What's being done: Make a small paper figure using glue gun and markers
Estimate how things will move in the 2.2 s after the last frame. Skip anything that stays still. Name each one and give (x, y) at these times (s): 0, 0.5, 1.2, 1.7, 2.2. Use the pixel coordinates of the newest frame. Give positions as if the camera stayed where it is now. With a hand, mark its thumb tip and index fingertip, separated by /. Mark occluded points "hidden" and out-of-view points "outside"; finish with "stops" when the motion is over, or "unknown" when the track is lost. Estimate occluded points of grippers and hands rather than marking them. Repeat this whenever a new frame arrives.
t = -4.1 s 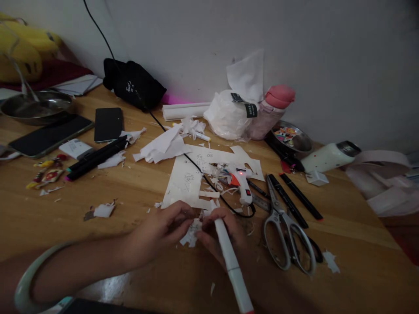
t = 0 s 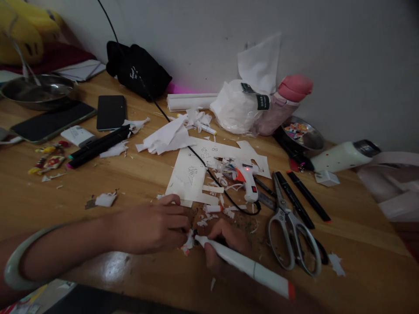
white marker with orange end: (247, 266) (242, 263) (244, 262) (246, 256) (243, 254)

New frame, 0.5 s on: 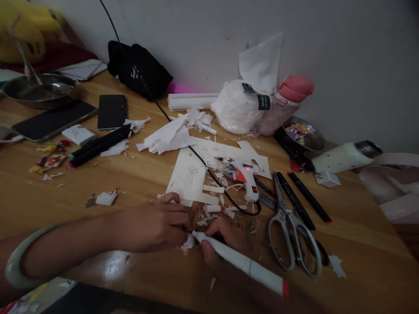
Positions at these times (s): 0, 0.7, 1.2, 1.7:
white marker with orange end: (242, 263) (244, 262) (246, 256) (243, 254)

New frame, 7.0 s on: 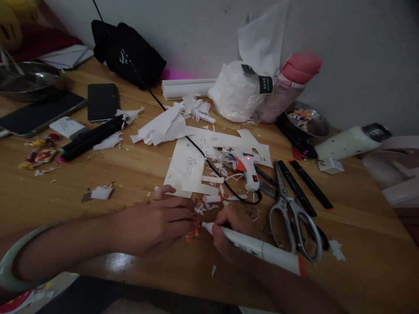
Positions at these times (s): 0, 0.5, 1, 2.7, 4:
left hand: (186, 228)/(198, 231) (187, 227)/(191, 230) (182, 224)/(185, 231) (183, 224)/(195, 234) (187, 206)/(195, 208)

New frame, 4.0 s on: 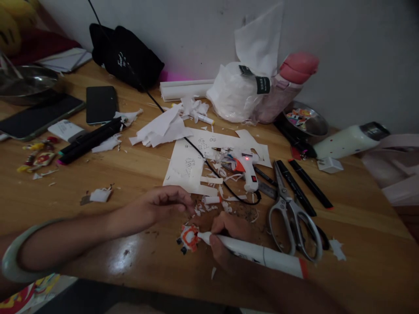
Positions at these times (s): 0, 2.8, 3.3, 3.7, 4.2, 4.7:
white marker with orange end: (254, 253) (251, 245) (255, 245) (276, 251) (268, 190) (254, 187)
small paper figure: (189, 238) hidden hidden (194, 235) (185, 226) (183, 215)
right hand: (212, 236)/(217, 238) (214, 231)/(221, 237) (215, 233)/(226, 240) (242, 218)/(243, 213) (289, 181)/(278, 167) (295, 181)/(292, 181)

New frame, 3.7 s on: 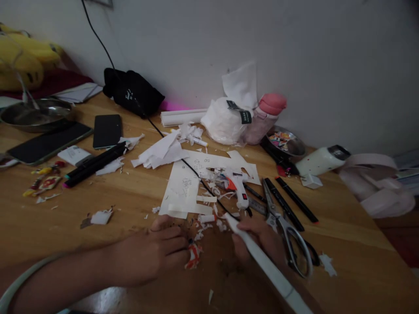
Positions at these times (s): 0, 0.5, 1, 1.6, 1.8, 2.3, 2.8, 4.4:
white marker with orange end: (268, 268) (261, 207) (247, 205) (247, 205) (247, 205) (246, 205) (273, 194) (239, 155)
small paper figure: (192, 256) (184, 246) (181, 234) stops
white cap of orange marker: (206, 219) (206, 219) (206, 219) (206, 219) (206, 219) (205, 214) (203, 169) hidden
left hand: (179, 255)/(185, 263) (177, 238)/(182, 248) (169, 228)/(181, 237) (169, 218)/(176, 223) (169, 216)/(176, 222) (204, 218)/(204, 212) (210, 173)/(211, 173) (187, 142)/(183, 154)
right hand: (235, 235)/(236, 229) (277, 198)/(267, 185) (283, 198)/(281, 198) (272, 197)/(275, 203) (274, 196)/(277, 204) (250, 204)/(252, 211) (273, 196)/(263, 194) (247, 151)/(248, 153)

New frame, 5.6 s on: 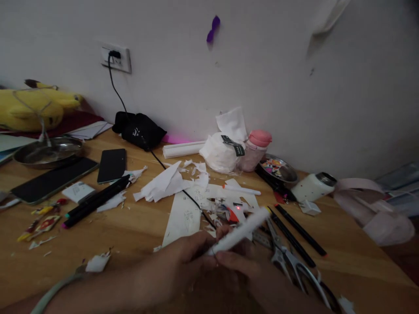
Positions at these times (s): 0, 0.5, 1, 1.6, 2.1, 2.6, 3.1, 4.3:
white marker with yellow end: (239, 233) (292, 266) (245, 312) (245, 313) (254, 310) (254, 311) (246, 308) (247, 297)
white cap of yellow marker: (212, 252) (158, 236) (183, 257) stops
left hand: (220, 261)/(228, 253) (163, 244)/(167, 247) (178, 283)/(185, 270) (180, 296)/(187, 273) (186, 277)/(189, 272) (187, 286)/(189, 272) stops
right hand: (217, 250)/(217, 240) (258, 245)/(265, 261) (201, 295)/(206, 288) (203, 291)/(209, 294) (213, 278)/(217, 281) (209, 286)/(213, 289) (204, 288)/(208, 288) (207, 282)/(211, 284)

